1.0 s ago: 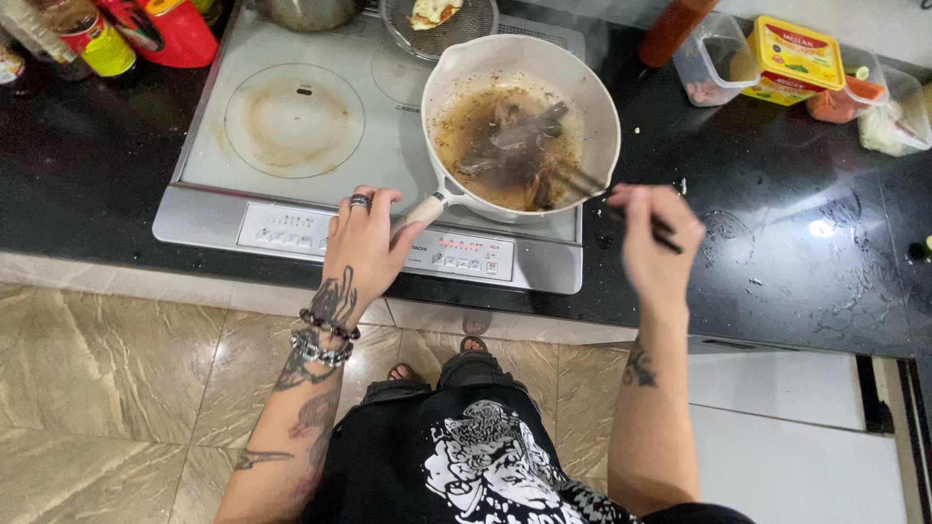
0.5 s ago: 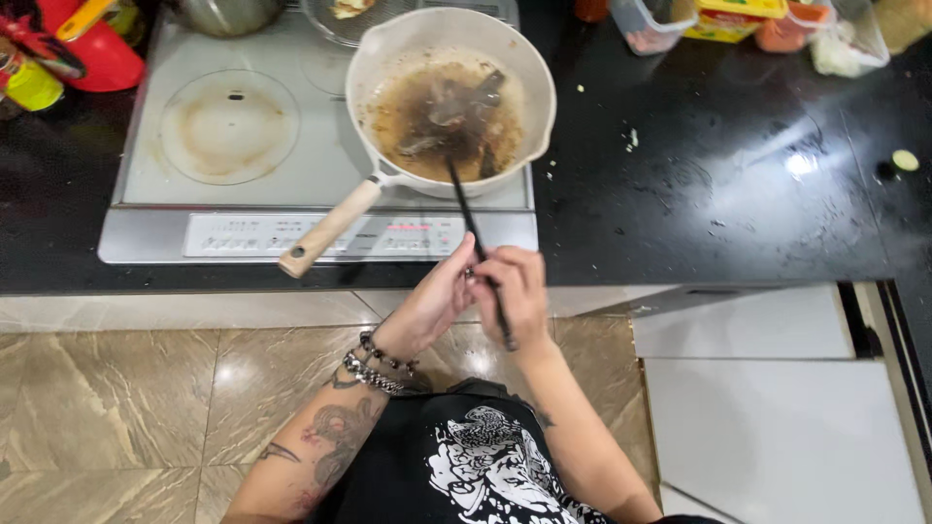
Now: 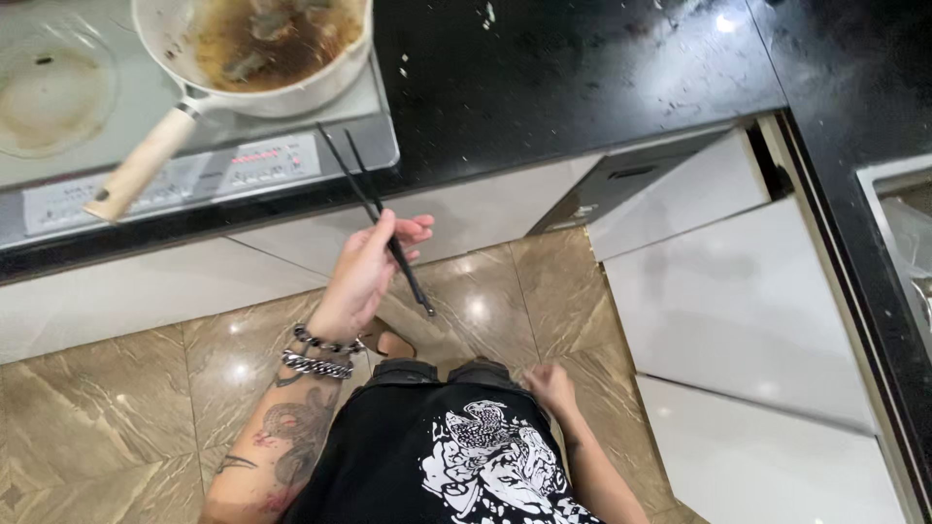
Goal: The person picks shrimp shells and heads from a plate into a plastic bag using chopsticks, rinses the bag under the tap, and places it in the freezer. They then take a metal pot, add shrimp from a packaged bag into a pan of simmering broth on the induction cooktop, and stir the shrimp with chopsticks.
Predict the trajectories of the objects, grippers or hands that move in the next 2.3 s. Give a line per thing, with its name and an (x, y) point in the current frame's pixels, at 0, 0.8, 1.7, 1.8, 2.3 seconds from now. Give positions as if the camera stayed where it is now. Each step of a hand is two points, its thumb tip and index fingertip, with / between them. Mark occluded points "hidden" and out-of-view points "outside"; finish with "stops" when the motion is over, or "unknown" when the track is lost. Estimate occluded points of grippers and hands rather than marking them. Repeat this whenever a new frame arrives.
pair of black chopsticks: (380, 220) (345, 286) (271, 317) (257, 302) (170, 183)
left hand: (385, 212)/(416, 232) (356, 297)/(388, 313) (280, 320)/(324, 339) (264, 304)/(312, 326) (174, 173)/(233, 189)
right hand: (518, 368)/(531, 373) (508, 412)/(512, 408) (469, 371)/(474, 365) (472, 377)/(483, 370) (402, 267)/(410, 243)

